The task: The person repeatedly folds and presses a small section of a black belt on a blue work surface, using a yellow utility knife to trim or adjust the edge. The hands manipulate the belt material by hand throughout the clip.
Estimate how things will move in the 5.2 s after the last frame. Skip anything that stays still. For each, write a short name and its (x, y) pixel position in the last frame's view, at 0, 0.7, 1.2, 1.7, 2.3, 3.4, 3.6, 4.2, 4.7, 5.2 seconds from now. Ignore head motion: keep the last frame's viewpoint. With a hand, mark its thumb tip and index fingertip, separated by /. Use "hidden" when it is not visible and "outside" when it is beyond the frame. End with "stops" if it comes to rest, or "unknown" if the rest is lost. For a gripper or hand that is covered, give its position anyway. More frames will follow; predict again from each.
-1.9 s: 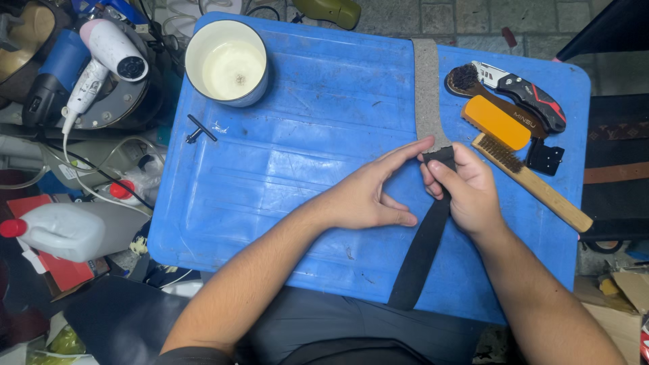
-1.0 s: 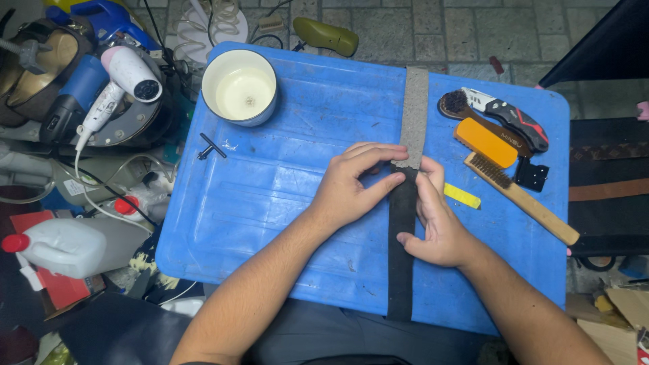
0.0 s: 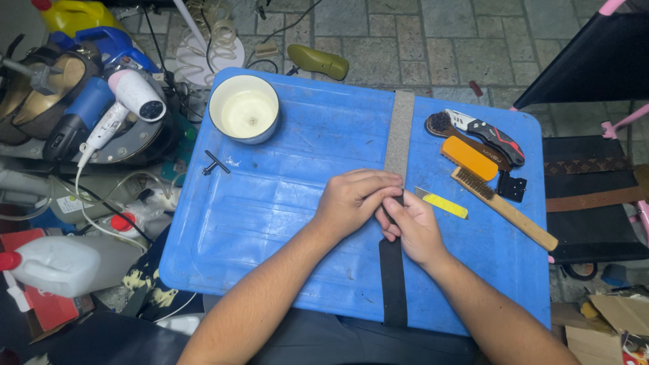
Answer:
left hand: (395, 190)/(398, 184) (387, 183)/(388, 188) (387, 182)/(387, 189) (395, 196)/(400, 184) (391, 193)/(392, 189) (387, 184)/(389, 190) (388, 183)/(389, 190) (384, 176)/(387, 178) (387, 206)/(399, 184) (389, 189)/(391, 187)
right hand: (389, 200)/(379, 204) (386, 205)/(371, 210) (384, 211)/(368, 213) (385, 218)/(371, 203) (391, 204)/(384, 215) (382, 213)/(389, 232) (382, 217)/(372, 219) (382, 215)/(367, 214) (391, 212)/(381, 211) (386, 205)/(380, 218)

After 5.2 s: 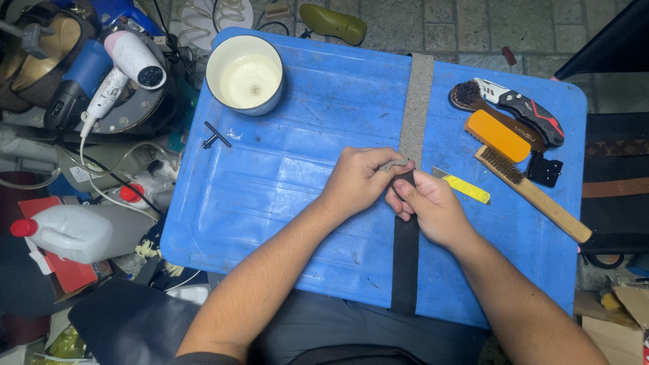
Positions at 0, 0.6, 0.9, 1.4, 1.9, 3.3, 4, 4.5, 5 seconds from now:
black and gray belt: (405, 177) (398, 181) (382, 202) (400, 182) (403, 179) (412, 172) (401, 176) (401, 181) (400, 185)
left hand: (405, 166)/(406, 163) (403, 161)/(401, 169) (395, 144)/(397, 156) (352, 171)/(376, 145) (386, 181)/(384, 173) (393, 182)/(388, 173) (389, 180)/(380, 177) (392, 191)/(381, 186) (387, 195)/(384, 185)
right hand: (400, 183)/(392, 196) (396, 190)/(378, 193) (378, 217)/(361, 217) (398, 192)/(377, 186) (397, 191)/(385, 189) (407, 184)/(409, 179) (399, 191)/(406, 180) (399, 196)/(401, 188) (404, 201)/(400, 196)

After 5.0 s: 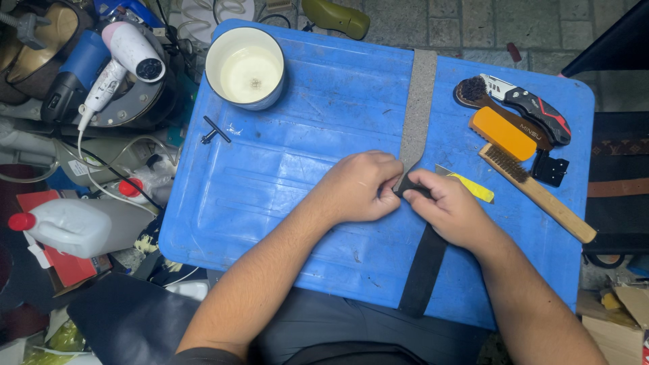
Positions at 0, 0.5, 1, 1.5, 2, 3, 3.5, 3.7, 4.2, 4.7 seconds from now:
black and gray belt: (405, 181) (419, 169) (404, 179) (417, 168) (414, 172) (410, 178) (423, 167) (419, 168) (417, 173) (424, 170)
left hand: (391, 192)/(388, 181) (402, 171)/(405, 165) (394, 150)/(393, 158) (383, 169)/(384, 156) (401, 185)/(400, 167) (404, 186)/(388, 161) (408, 172)/(407, 163) (404, 168)/(404, 160) (402, 164)/(418, 164) (405, 173)/(406, 165)
right hand: (408, 197)/(404, 193) (413, 181)/(406, 180) (407, 194)/(404, 198) (415, 178)/(409, 182) (409, 185)/(410, 190) (410, 191)/(405, 196) (416, 180)/(409, 179) (416, 180)/(410, 183) (416, 185)/(412, 190) (415, 182)/(415, 185)

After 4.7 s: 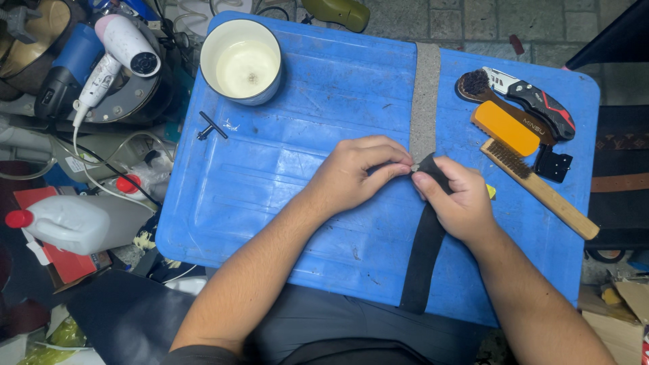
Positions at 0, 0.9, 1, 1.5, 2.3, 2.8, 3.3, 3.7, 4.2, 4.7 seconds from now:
left hand: (407, 168)/(408, 160) (396, 170)/(399, 160) (396, 173)/(399, 157) (409, 183)/(423, 165) (404, 182)/(412, 163) (409, 182)/(405, 164) (408, 173)/(401, 148) (408, 170)/(398, 149) (405, 166)/(384, 149) (407, 171)/(408, 161)

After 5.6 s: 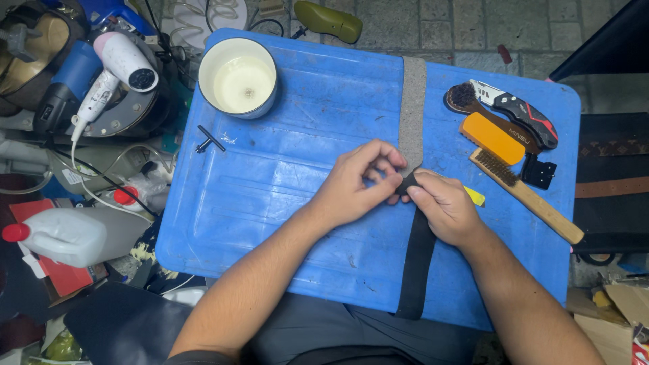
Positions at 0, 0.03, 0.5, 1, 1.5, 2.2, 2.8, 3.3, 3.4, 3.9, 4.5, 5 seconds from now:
black and gray belt: (411, 179) (411, 179) (410, 175) (401, 182) (399, 181) (393, 189) (400, 183) (398, 180) (397, 180) (399, 182) (395, 183) (393, 190)
left hand: (395, 180)/(397, 167) (396, 182)/(398, 165) (398, 177)/(394, 152) (394, 171)/(375, 154) (394, 166)/(377, 155) (391, 173)/(376, 161) (394, 184)/(389, 161) (394, 186)/(386, 170) (392, 182)/(382, 165) (395, 188)/(392, 176) (393, 192)/(385, 182) (392, 190)/(387, 189)
right hand: (412, 189)/(401, 191) (412, 189)/(402, 191) (408, 186)/(403, 183) (404, 189)/(399, 185) (401, 189)/(397, 187) (396, 196)/(393, 195) (400, 191)/(398, 186) (401, 198)/(397, 188) (401, 199)/(395, 189) (403, 192)/(398, 185) (398, 201)/(396, 192) (398, 200)/(393, 192)

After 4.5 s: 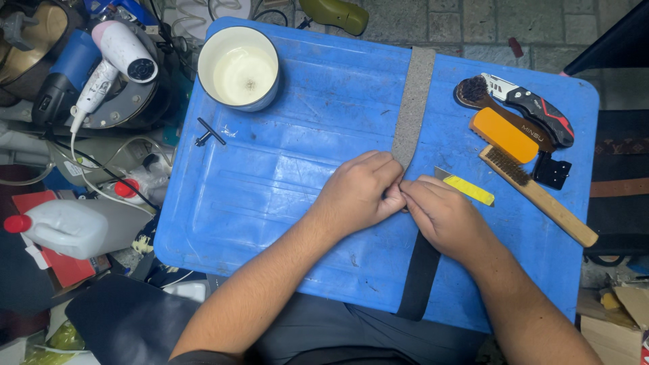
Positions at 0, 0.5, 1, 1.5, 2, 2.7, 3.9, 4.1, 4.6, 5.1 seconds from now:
black and gray belt: (402, 181) (400, 187) (409, 180) (406, 181) (414, 178) (415, 177) (417, 172) (421, 171) (412, 179) (412, 187)
left hand: (399, 190)/(391, 180) (399, 188)/(393, 187) (408, 185)/(407, 169) (403, 181)/(385, 155) (392, 184)/(390, 164) (394, 178)/(399, 170) (408, 188)/(394, 164) (411, 182)/(398, 151) (412, 186)/(407, 150) (407, 195)/(424, 151)
right hand: (405, 199)/(402, 190) (405, 198)/(400, 190) (411, 192)/(408, 188) (410, 196)/(403, 182) (425, 180)/(412, 180) (424, 185)/(415, 178) (420, 183)/(417, 172) (418, 178)/(432, 172) (417, 183)/(420, 169) (420, 183)/(419, 180)

